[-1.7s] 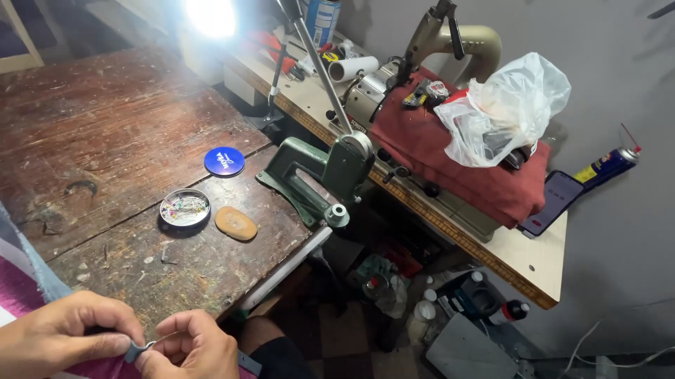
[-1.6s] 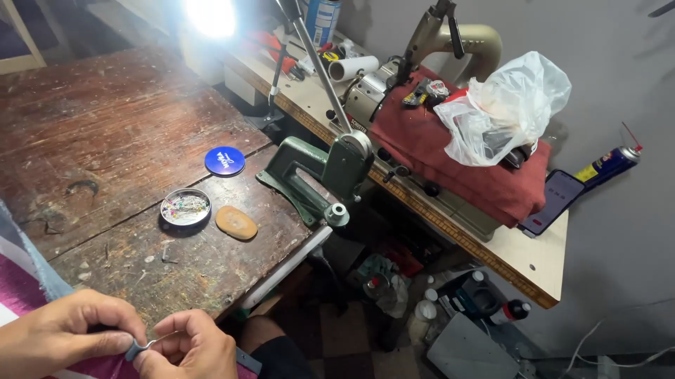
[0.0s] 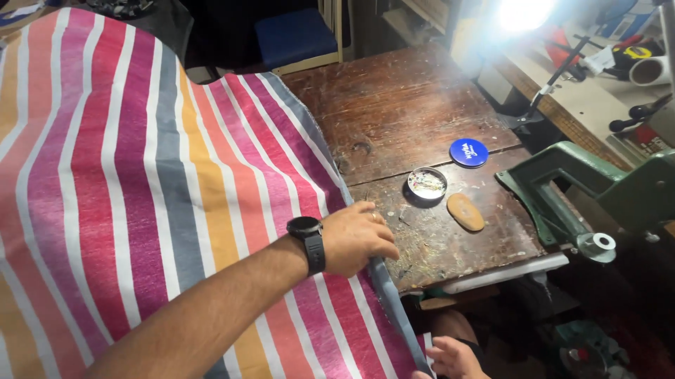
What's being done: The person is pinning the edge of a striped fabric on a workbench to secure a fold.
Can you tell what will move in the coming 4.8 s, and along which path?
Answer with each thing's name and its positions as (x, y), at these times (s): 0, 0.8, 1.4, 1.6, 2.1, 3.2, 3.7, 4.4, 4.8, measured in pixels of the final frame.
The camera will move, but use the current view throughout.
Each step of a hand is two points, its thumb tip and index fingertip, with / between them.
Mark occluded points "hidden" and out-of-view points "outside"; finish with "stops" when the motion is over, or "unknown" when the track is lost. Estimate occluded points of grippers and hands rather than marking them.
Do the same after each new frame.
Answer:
striped fabric: (174, 200) (170, 209) (173, 212) (174, 213) (176, 210) (178, 216) (181, 216) (191, 197) (198, 198)
left hand: (369, 252)/(392, 261) (396, 245)/(383, 259) (395, 266)/(385, 278) (395, 266)/(384, 277) (399, 263)/(388, 275) (414, 321)/(420, 314) (407, 303)/(409, 301) (396, 274)/(395, 272) (389, 271)/(390, 273)
right hand: (407, 370)/(435, 337) (428, 335)/(430, 326) (429, 327)/(421, 323) (419, 324)/(421, 319) (430, 336)/(424, 323) (425, 339)/(420, 339) (425, 329)/(420, 326) (442, 215)/(442, 209) (432, 186)/(438, 188)

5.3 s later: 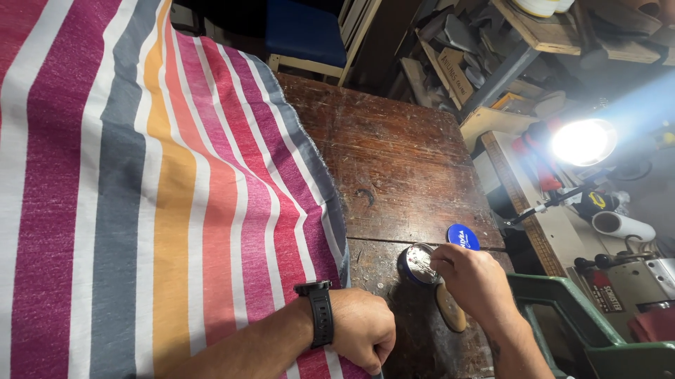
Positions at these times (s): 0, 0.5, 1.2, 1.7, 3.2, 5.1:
striped fabric: (148, 200) (150, 198) (153, 218) (151, 218) (144, 218) (107, 221)
sewing pin: (430, 260) (425, 246) outside outside outside hidden
left hand: (375, 368)/(372, 366) (375, 366)/(374, 364) (379, 359)/(374, 364) (377, 359)/(373, 362) (381, 375)/outside (329, 321)/(366, 324)
right hand: (434, 263)/(436, 266) (438, 258)/(436, 246) outside outside outside outside

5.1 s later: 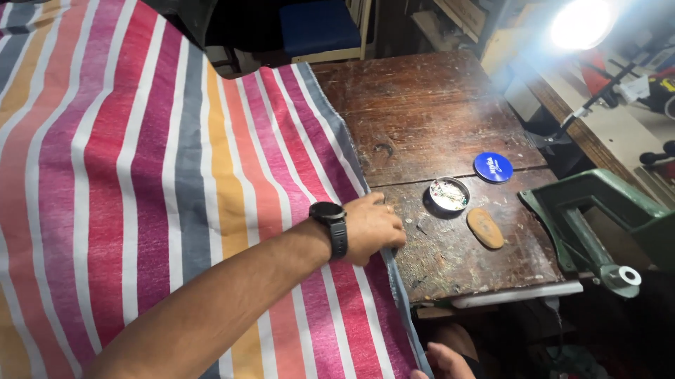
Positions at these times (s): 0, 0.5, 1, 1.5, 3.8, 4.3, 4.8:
striped fabric: (185, 200) (192, 197) (195, 200) (196, 202) (198, 233) (192, 224) (220, 198)
left hand: (363, 253)/(398, 253) (401, 297)/(411, 298) (420, 288)/(406, 296) (414, 281)/(395, 286) (416, 311)/(418, 308) (397, 303)/(402, 305) (395, 292)/(395, 292)
right hand: (411, 376)/(429, 346) (426, 343)/(423, 344) (424, 342)/(423, 332) (415, 347)/(414, 330) (424, 323)/(423, 329) (415, 328)/(412, 331) (458, 290)/(460, 282)

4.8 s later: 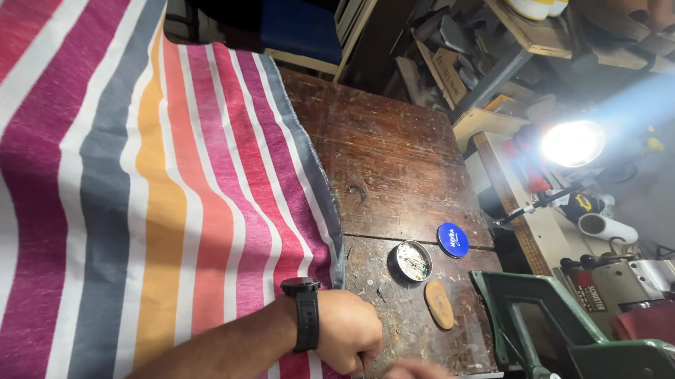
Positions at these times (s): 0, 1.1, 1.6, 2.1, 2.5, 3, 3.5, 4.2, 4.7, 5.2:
striped fabric: (153, 200) (151, 199) (134, 216) (151, 218) (140, 214) (133, 217) (137, 215) (108, 214) (103, 212) (95, 205)
sewing pin: hidden (409, 243) (389, 310) outside outside outside outside outside outside outside
left hand: (353, 363)/(350, 360) (348, 359)/(348, 364) (352, 356)/(346, 359) (353, 355)/(346, 360) (351, 353)/(345, 356) (345, 372)/(340, 375) (351, 377)/outside outside outside outside
right hand: (410, 361)/(414, 352) (419, 258)/(417, 248) (443, 327)/(434, 314) outside outside outside/(363, 370) outside/(351, 374) outside/(358, 376) outside outside/(360, 375)

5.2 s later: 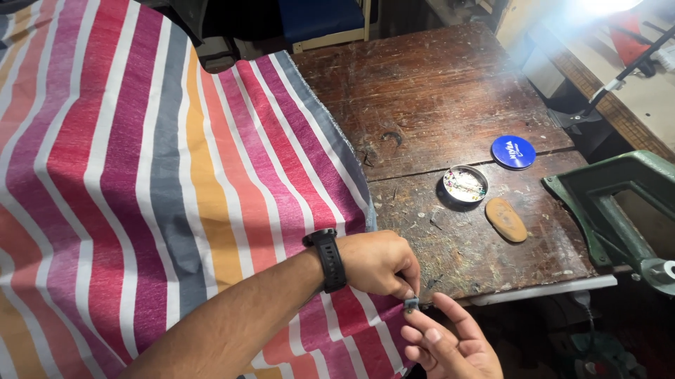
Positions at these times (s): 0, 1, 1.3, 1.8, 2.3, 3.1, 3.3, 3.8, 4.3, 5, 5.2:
striped fabric: (179, 195) (175, 207) (178, 201) (173, 204) (175, 208) (178, 206) (182, 204) (174, 201) (189, 194) (207, 198) (207, 199)
left hand: (408, 295)/(415, 299) (387, 245)/(397, 247) (383, 271)/(410, 263) (399, 262)/(402, 273) (399, 260)/(379, 274) (409, 277)/(398, 272) (405, 280)/(411, 280) (403, 274)/(412, 284) (399, 255)/(402, 265) (389, 251)/(395, 262) (390, 251)/(396, 261)
right hand: (431, 332)/(435, 298) (432, 355)/(436, 335) (416, 363)/(431, 339) (414, 323)/(422, 318) (403, 321)/(412, 319) (418, 319)/(418, 314) (422, 321)/(420, 316) (426, 325)/(424, 323) (459, 265)/(463, 262) (460, 187)/(461, 187) (463, 187)/(463, 188)

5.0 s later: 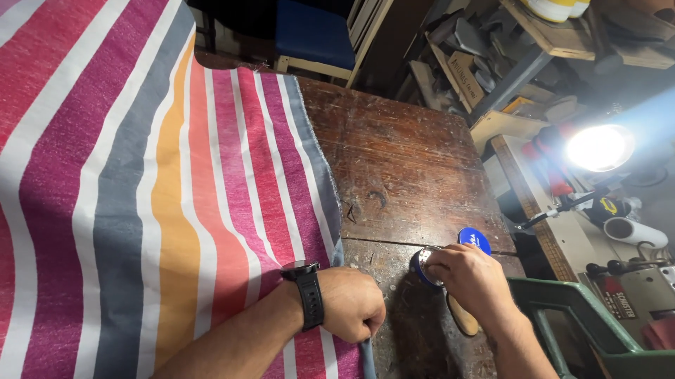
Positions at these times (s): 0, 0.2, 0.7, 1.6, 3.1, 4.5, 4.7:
striped fabric: (158, 211) (157, 211) (157, 215) (157, 215) (152, 224) stops
sewing pin: hidden hidden hidden (440, 255) (377, 370) (372, 357) (371, 359)
left hand: (361, 326)/(362, 338) (361, 326)/(363, 337) (361, 324)/(364, 336) (363, 326)/(366, 336) (370, 340)/(366, 338) (375, 342)/(372, 340) (376, 342)/(372, 341)
right hand: (431, 268)/(430, 268) (434, 269)/(431, 269) (434, 268)/(434, 262) (447, 262)/(444, 264) (380, 376)/(377, 373) (370, 362)/(368, 366) (370, 366)/(370, 367)

